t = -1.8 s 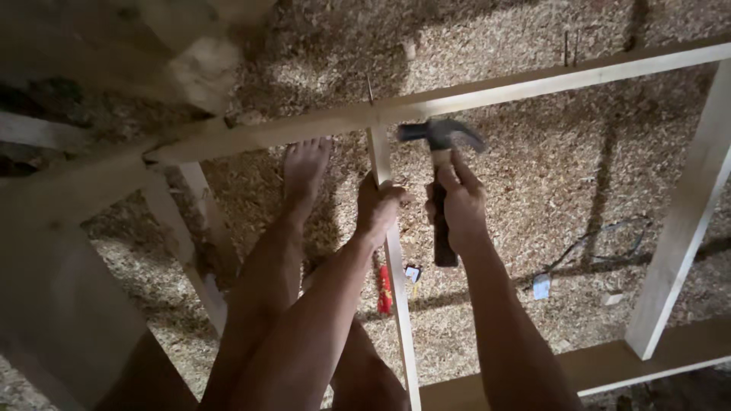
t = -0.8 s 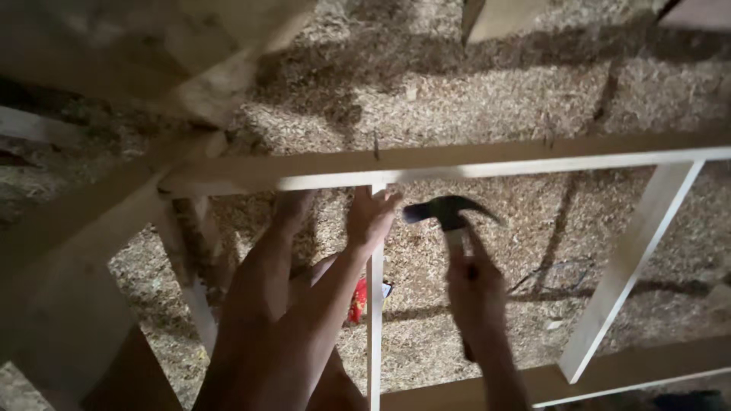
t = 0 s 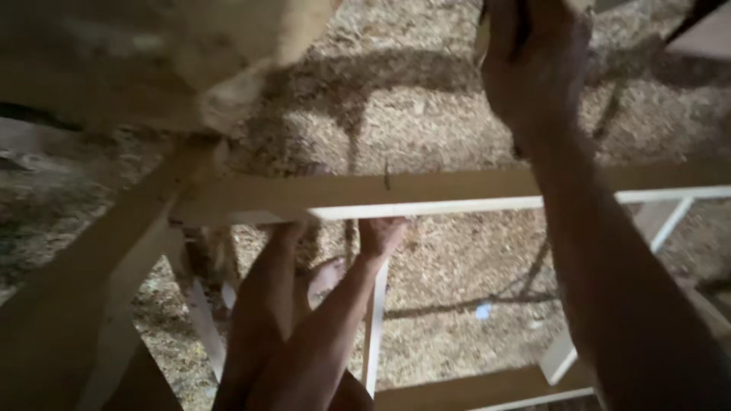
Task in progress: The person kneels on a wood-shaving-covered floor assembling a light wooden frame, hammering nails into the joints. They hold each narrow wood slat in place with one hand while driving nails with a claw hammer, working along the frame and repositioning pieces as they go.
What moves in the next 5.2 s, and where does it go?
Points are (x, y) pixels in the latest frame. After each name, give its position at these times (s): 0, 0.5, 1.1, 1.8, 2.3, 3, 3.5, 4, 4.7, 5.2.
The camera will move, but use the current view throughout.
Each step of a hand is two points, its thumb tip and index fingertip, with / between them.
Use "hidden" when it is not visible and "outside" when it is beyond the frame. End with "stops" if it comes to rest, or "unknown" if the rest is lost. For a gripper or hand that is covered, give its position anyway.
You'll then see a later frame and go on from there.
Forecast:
claw hammer: (514, 40) (420, 141) (456, 247) (408, 231) (451, 237) (476, 55) (493, 53) (423, 145) (426, 137) (541, 68)
narrow wooden slat: (376, 311) (375, 310) (368, 290) (365, 278) (370, 292) (375, 299) stops
left hand: (408, 210)/(400, 198) (400, 197)/(399, 191) (387, 224)/(371, 215) (378, 229)/(375, 229) (398, 208)/(373, 196) (398, 218)/(395, 208) (396, 227)/(394, 222) (400, 232)/(394, 221) (394, 225)/(390, 225) (388, 225)/(386, 223)
right hand: (485, 3)/(482, 9) (423, 112)/(407, 89) (459, 244)/(467, 219) (410, 218)/(398, 225) (447, 231)/(445, 223) (459, 54)/(459, 57) (470, 13)/(463, 11) (428, 125)/(416, 107) (427, 126)/(421, 105) (518, 53)/(529, 21)

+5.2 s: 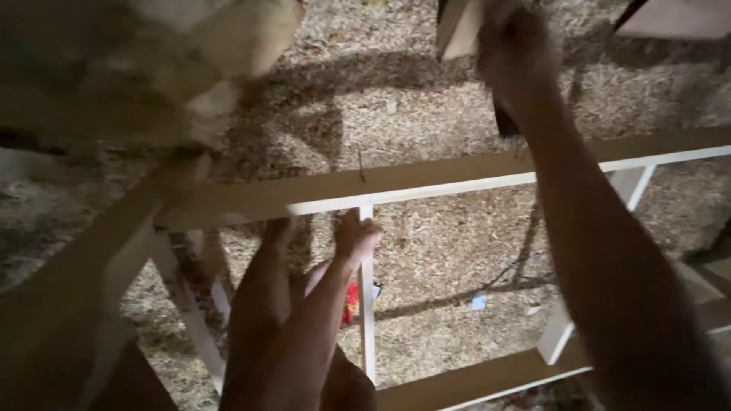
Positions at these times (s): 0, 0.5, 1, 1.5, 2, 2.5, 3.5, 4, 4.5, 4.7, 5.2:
claw hammer: (498, 57) (416, 108) (405, 104) (412, 92) (424, 27) (394, 109) (399, 70) (406, 131) (436, 20) (381, 118) (381, 119)
narrow wooden slat: (367, 297) (367, 297) (367, 297) (367, 295) (368, 297) (367, 299) (366, 293) (365, 278) stops
left hand: (374, 222)/(373, 221) (381, 222)/(374, 204) (377, 226)/(370, 217) (382, 219)/(381, 209) (376, 219)/(370, 204) (375, 223)/(371, 209) (373, 216)/(364, 184) (374, 182)/(355, 175) (366, 188)/(360, 186) stops
right hand: (475, 45)/(482, 15) (419, 100)/(413, 83) (404, 131)/(392, 120) (430, 113)/(408, 103) (402, 42)/(395, 23) (393, 98)/(384, 95) (389, 60)/(391, 16) (398, 126)/(404, 94) (416, 29)/(414, 20) (375, 108)/(366, 98) (368, 125)/(353, 115)

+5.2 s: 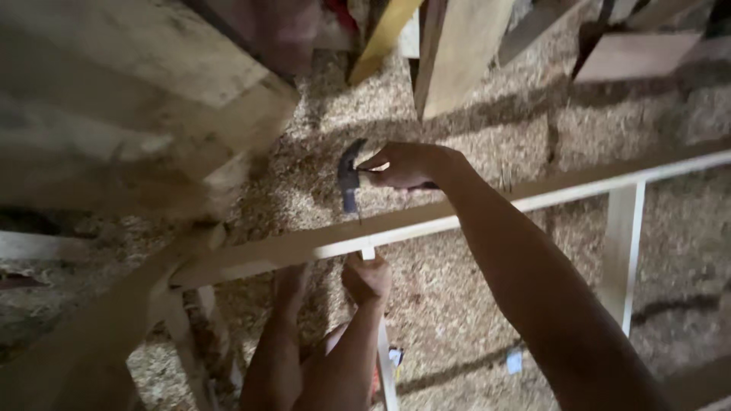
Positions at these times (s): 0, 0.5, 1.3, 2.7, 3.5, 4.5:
claw hammer: (375, 175) (380, 178) (420, 66) (433, 92) (445, 75) (382, 190)
left hand: (372, 244)/(367, 246) (368, 249)/(362, 241) (368, 248)/(364, 244) (363, 250)/(360, 253) (361, 251)/(357, 242) (362, 238)/(352, 240)
right hand: (363, 180)/(350, 175) (366, 178)/(364, 167) (394, 72)/(401, 85) (402, 95)/(405, 95) (424, 66)/(424, 65) (378, 202)/(378, 172)

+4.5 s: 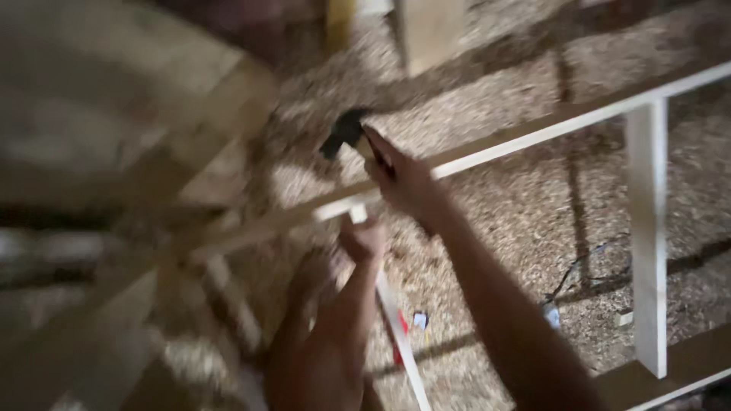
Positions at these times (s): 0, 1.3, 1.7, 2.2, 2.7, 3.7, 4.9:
claw hammer: (372, 154) outside outside outside outside outside outside
narrow wooden slat: (389, 311) (353, 288) (381, 319) (406, 361) (407, 375) stops
left hand: (369, 207)/(361, 211) (345, 307)/(358, 302) (350, 342)/(375, 325) (381, 377)/(366, 368) outside outside unknown
right hand: (369, 166)/(367, 137) outside/(420, 405) outside outside outside outside outside

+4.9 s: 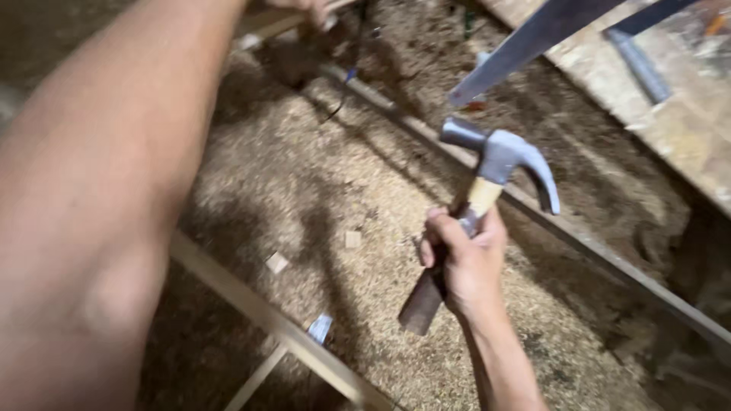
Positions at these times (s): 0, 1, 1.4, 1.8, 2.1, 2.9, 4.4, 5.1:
claw hammer: (471, 215) (393, 223) (357, 405) (293, 375) (292, 345) (270, 372) (450, 410) outside
narrow wooden slat: hidden (311, 214) (332, 369) (291, 334) (295, 299) (284, 309) outside outside
bundle of wooden slats: hidden (311, 192) (328, 326) (286, 306) (280, 286) (249, 311) (187, 395) (187, 395)
right hand: (437, 211)/(456, 204) (425, 198)/(370, 176) (339, 349)/(348, 316) (286, 330)/(290, 323) (281, 300)/(286, 303) (255, 342)/(270, 334) (431, 394)/(433, 392) outside

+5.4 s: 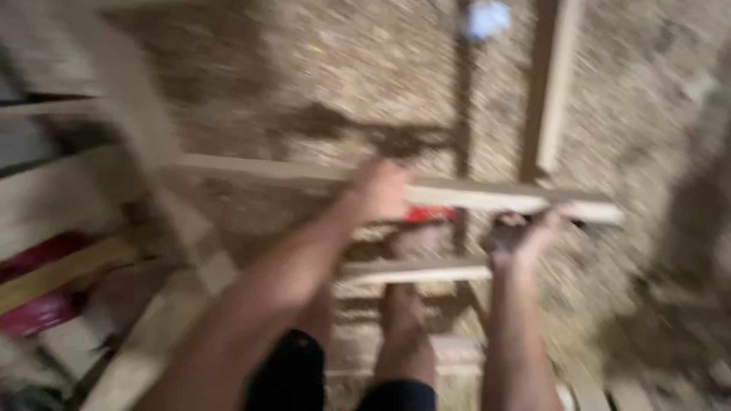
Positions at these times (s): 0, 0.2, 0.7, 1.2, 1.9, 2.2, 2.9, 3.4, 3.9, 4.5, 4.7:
claw hammer: (528, 231) (526, 216) (494, 217) (457, 223) (443, 211) (451, 193) (455, 198) (454, 187) (462, 207) (453, 182) (469, 186)
narrow wooden slat: (405, 191) (404, 188) (391, 191) (367, 194) (340, 176) (344, 172) (345, 153) (348, 153) (346, 154) (346, 151) (352, 151)
left hand: (413, 209)/(411, 186) (423, 209)/(415, 172) (411, 199)/(389, 181) (392, 200)/(386, 180) (356, 186)/(363, 160) (371, 181)/(372, 161) (368, 160)/(365, 142) (365, 161)/(367, 140) (369, 160)/(368, 141) (371, 159)/(370, 136) (410, 157)/(411, 128)
right hand: (581, 209)/(539, 194) (576, 202)/(534, 179) (533, 202)/(497, 190) (509, 207)/(475, 194) (454, 189)/(446, 186) (437, 201)/(444, 191) (439, 190)/(449, 185) (445, 180)/(435, 183) (468, 193)/(448, 192) (449, 184)/(435, 185) (457, 188)/(441, 188)

